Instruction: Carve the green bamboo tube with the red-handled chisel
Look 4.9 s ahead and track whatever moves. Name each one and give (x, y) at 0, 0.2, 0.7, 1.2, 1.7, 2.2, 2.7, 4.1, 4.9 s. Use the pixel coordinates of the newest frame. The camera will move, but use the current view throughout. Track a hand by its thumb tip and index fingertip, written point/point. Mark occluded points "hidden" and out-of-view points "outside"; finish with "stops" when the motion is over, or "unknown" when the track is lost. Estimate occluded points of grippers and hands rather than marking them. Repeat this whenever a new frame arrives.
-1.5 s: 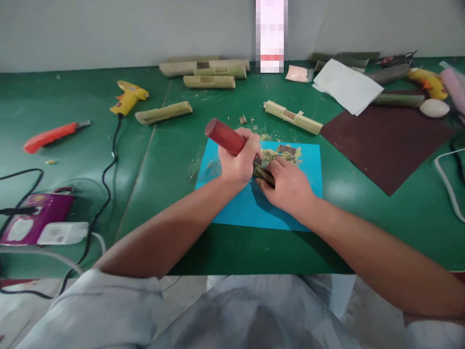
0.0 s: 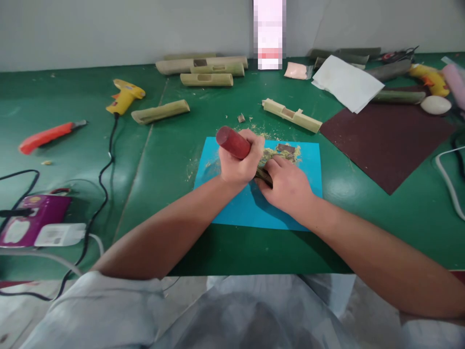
red-handled chisel: (239, 147) (239, 148) (238, 148) (239, 150) (233, 143) (236, 148) (237, 147) (232, 136) (228, 135)
left hand: (265, 138)/(258, 155) (263, 138)/(259, 156) (263, 140)/(257, 156) (264, 139)/(257, 159) (258, 131)/(253, 153) (260, 139)/(256, 154) (263, 139)/(256, 157) (255, 125)/(248, 148) (254, 127)/(246, 151)

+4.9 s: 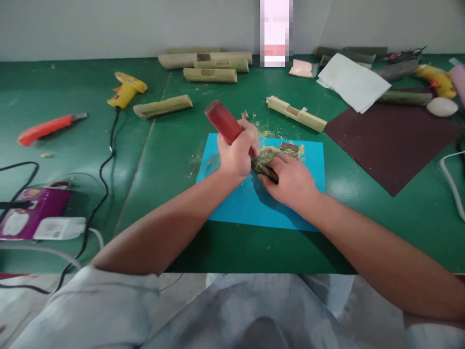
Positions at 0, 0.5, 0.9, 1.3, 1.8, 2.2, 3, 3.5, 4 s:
red-handled chisel: (232, 131) (205, 119) (204, 123) (240, 135) (250, 142) (252, 144) (239, 134) (235, 131) (248, 131)
green bamboo tube: (265, 171) (264, 157) (265, 159) (272, 165) (273, 167) (272, 168) (268, 165) stops
left hand: (258, 124)/(249, 148) (243, 96)/(238, 133) (259, 99)/(248, 137) (279, 123)/(263, 147) (276, 140)/(266, 151) (277, 143)/(265, 155) (263, 141)/(263, 151) (257, 137)/(259, 147) (267, 138)/(260, 143)
right hand: (262, 174)/(267, 174) (266, 165)/(265, 157) (267, 165)/(266, 156) (266, 168)/(270, 163) (268, 170)/(274, 169) stops

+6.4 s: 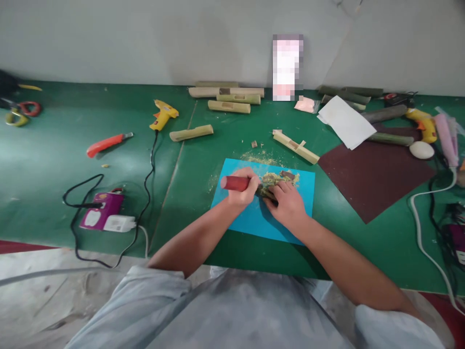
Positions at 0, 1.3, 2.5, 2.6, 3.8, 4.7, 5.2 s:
red-handled chisel: hidden (247, 192) (245, 188) (245, 188) (246, 185) (246, 183) (248, 177)

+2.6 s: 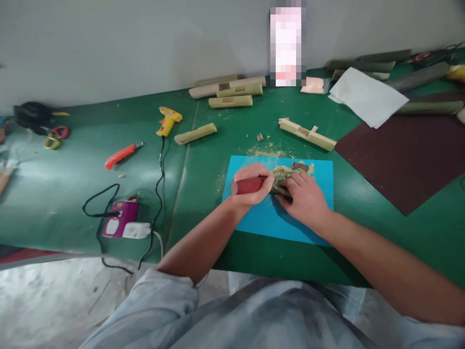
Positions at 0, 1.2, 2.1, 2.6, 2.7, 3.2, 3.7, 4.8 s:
red-handled chisel: (253, 184) (254, 181) (253, 178) (254, 171) (257, 174) (242, 187) (230, 194) (254, 181)
left hand: (272, 176)/(271, 181) (275, 174)/(272, 184) (272, 169)/(267, 182) (274, 166)/(267, 181) (278, 167)/(270, 181) (263, 175)/(266, 183) (254, 180)/(257, 192) (273, 174)/(271, 183)

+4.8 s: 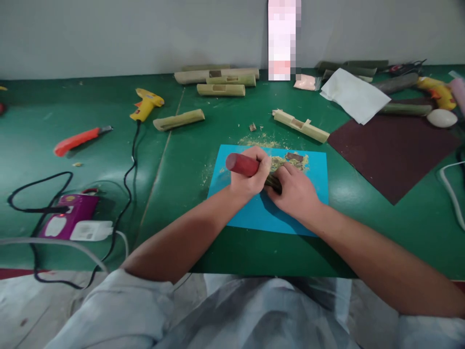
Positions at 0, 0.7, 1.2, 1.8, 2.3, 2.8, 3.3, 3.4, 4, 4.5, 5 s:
red-handled chisel: (248, 167) (255, 168) (248, 164) (252, 166) (256, 166) (245, 154) (251, 157) (252, 157) (260, 147) (261, 150) (254, 156)
left hand: (270, 158)/(267, 170) (279, 159)/(270, 171) (271, 154)/(265, 169) (276, 158)/(269, 170) (279, 156)/(266, 170) (269, 151)/(263, 168) (272, 151)/(265, 166) (273, 153)/(266, 167) (277, 151)/(269, 161) (279, 152)/(268, 161) (275, 158)/(267, 166)

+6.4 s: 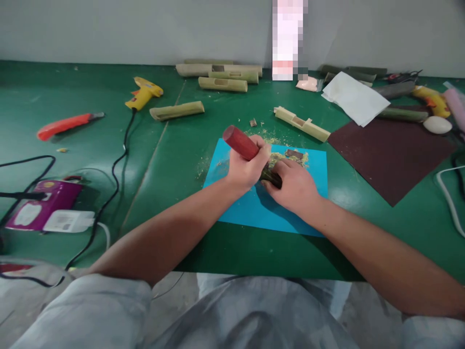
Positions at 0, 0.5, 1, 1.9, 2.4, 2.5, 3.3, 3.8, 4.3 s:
red-handled chisel: (247, 148) (240, 140) (247, 148) (245, 146) (239, 146) (243, 147) (246, 159) (252, 157) (240, 143)

